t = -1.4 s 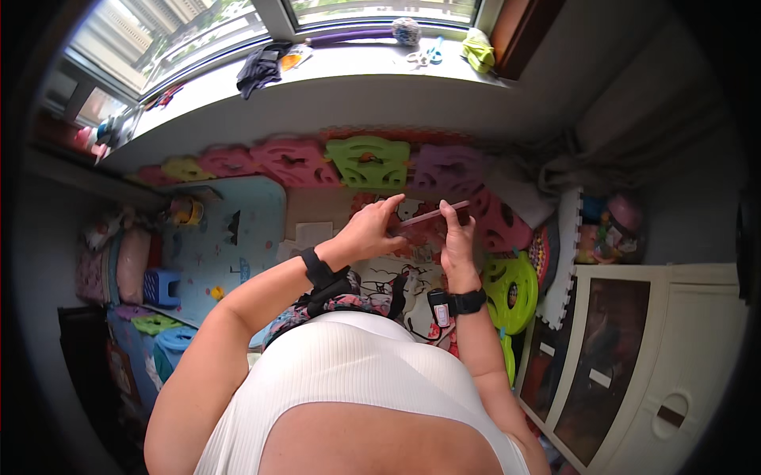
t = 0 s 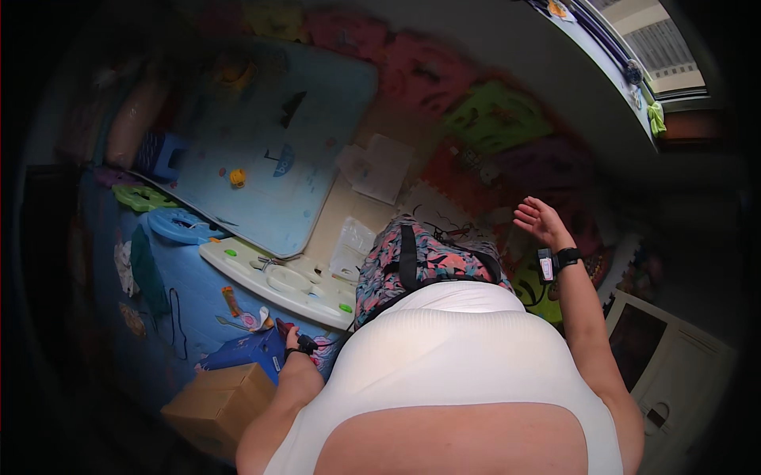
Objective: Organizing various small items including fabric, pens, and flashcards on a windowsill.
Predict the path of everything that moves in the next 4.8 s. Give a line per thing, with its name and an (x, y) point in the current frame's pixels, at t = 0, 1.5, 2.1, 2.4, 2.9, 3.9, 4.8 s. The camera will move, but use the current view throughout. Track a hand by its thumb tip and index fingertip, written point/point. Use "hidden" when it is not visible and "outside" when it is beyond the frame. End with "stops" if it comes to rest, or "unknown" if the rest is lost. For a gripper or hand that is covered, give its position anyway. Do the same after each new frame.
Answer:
dark gray cloth: outside outside outside outside outside (537, 30) (540, 41)
purple stick with patterned ball end: (609, 47) (609, 47) (609, 47) (609, 47) (609, 47) (611, 93) (605, 90)
orange and white packaging scraps: (559, 11) (559, 11) (559, 11) (559, 11) (559, 11) (566, 45) (607, 68)
left hand: (299, 325)/(298, 332) (363, 125)/(358, 118) (512, 9)/outside outside (501, 0)/outside (544, 35)/(544, 16) (556, 42)/(560, 33)
right hand: (531, 198)/(524, 200) (584, 158)/(578, 157) (596, 153)/(590, 150) (603, 99)/(597, 94) (601, 64)/(592, 73) (612, 98)/(610, 99) (607, 93)/(605, 94)

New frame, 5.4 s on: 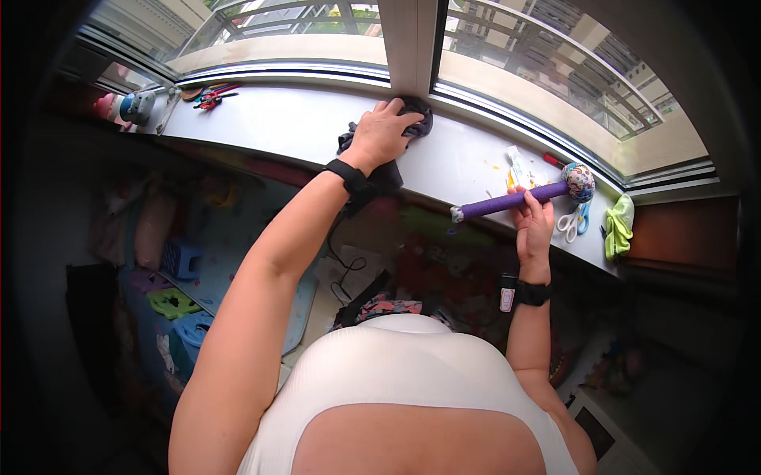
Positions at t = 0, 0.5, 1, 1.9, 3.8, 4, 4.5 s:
dark gray cloth: (386, 140) (382, 132) (364, 131) (445, 159) (465, 156) stops
purple stick with patterned ball end: (522, 198) (523, 199) (521, 201) (522, 195) (316, 90) stops
left hand: (407, 135)/(419, 117) (394, 128)/(409, 115) (369, 93)/(374, 78) (457, 161)/(469, 137) (566, 217)/(559, 195) (575, 212)/(569, 191) (612, 204)/(620, 198)
right hand: (528, 193)/(531, 189) (529, 192)/(533, 190) (535, 195)/(538, 190) (529, 190)/(532, 186) (557, 214)/(565, 215) (569, 214)/(574, 213) (601, 227)/(605, 231)

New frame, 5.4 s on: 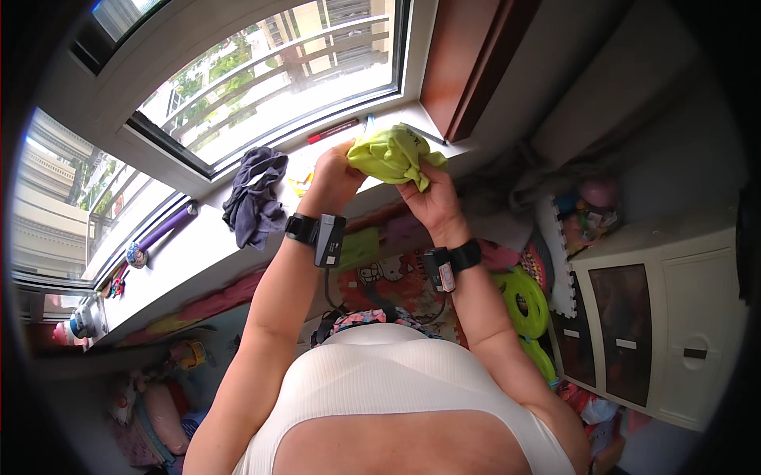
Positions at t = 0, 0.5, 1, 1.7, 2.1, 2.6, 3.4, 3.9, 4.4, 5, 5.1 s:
pair of neon green socks: (392, 156) (357, 181) (400, 210) (494, 192) (436, 222) (403, 224) (357, 247) (280, 280) (317, 271) (316, 259) (318, 256)
left hand: (353, 139)/(366, 136) (341, 168)/(349, 164) (290, 183)/(305, 172) (316, 236)/(320, 238) (374, 227)/(376, 216) (334, 233)/(345, 231) (311, 225)/(337, 218) (314, 266)/(307, 264) (309, 244)/(302, 235) (307, 224)/(313, 213) (309, 221)/(316, 211)
right hand: (415, 156)/(410, 141) (365, 198)/(368, 180) (419, 194)/(423, 171) (522, 170)/(512, 164) (483, 174)/(468, 169) (466, 182)/(466, 171) (471, 226)/(474, 216) (349, 252)/(344, 218) (324, 236)/(317, 230) (334, 222)/(325, 211) (329, 222)/(322, 210)

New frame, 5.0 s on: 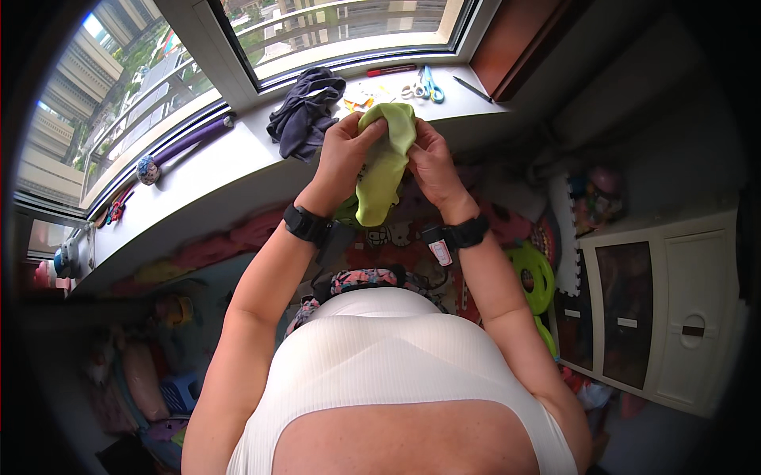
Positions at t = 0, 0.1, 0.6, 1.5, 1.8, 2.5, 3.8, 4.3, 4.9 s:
pair of neon green socks: (385, 160) (384, 161) (419, 135) (420, 152) (397, 154) (407, 144) (407, 177) (397, 183) (400, 184)
left hand: (383, 124)/(386, 119) (382, 124)/(385, 121) (390, 153)/(371, 131) (427, 155)/(408, 123) (396, 120)/(400, 113) (407, 192)/(422, 177) (385, 142)/(386, 123) (376, 135)/(373, 127) (392, 173)/(391, 152)
right hand: (405, 131)/(396, 121) (398, 132)/(391, 121) (442, 108)/(434, 101) (442, 124)/(436, 113) (406, 152)/(399, 144) (444, 140)/(404, 153) (410, 173)/(402, 150) (404, 153)/(387, 159) (415, 164)/(397, 161)

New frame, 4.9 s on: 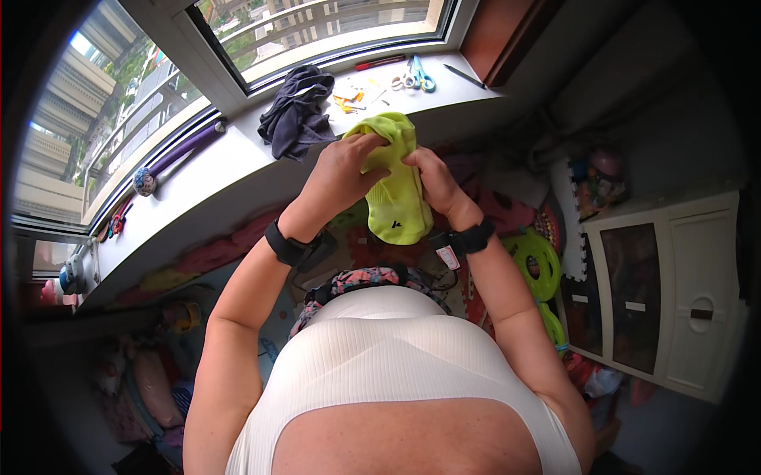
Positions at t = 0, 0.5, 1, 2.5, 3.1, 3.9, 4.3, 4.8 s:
pair of neon green socks: (394, 178) (394, 181) (397, 183) (384, 182) (389, 196) (401, 167) (401, 164) (422, 180)
left hand: (385, 167)/(382, 146) (392, 146)/(381, 114) (385, 184)/(399, 165) (380, 154)/(377, 149) (385, 171)/(391, 148) (384, 149)/(381, 147) (384, 136)/(371, 128) (386, 111)/(388, 114)
right hand: (409, 156)/(390, 154) (395, 160)/(382, 154) (420, 137)/(388, 143) (394, 158)/(387, 144) (407, 160)/(394, 143) (418, 135)/(404, 129) (407, 148)/(404, 136) (430, 161)/(427, 148)

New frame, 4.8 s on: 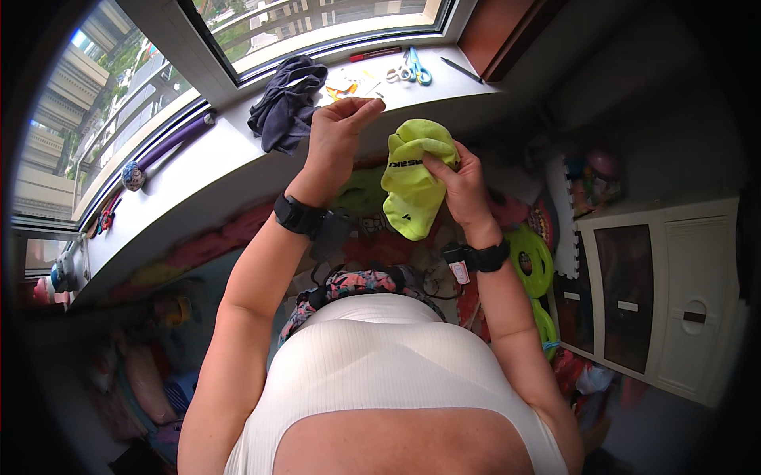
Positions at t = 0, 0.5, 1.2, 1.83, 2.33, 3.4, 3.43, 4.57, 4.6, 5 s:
pair of neon green socks: (416, 176) (504, 186) (474, 182) (461, 145) (452, 143) (444, 135) (444, 135) (439, 140) (441, 141) (419, 148)
left hand: (381, 104)/(383, 107) (401, 172)/(399, 164) (474, 137)/(449, 148) (456, 134)/(463, 137) (443, 139)/(425, 131) (433, 122)/(445, 121) (431, 121)/(444, 120) (425, 114)/(404, 101) (427, 112)/(395, 93) (411, 99)/(408, 104)
right hand: (426, 156)/(422, 143) (540, 173)/(535, 158) (506, 155)/(496, 148) (474, 145)/(470, 129) (480, 133)/(466, 125) (484, 129)/(456, 118) (484, 129)/(455, 118) (454, 116)/(451, 109) (456, 117)/(454, 109) (421, 138)/(415, 130)

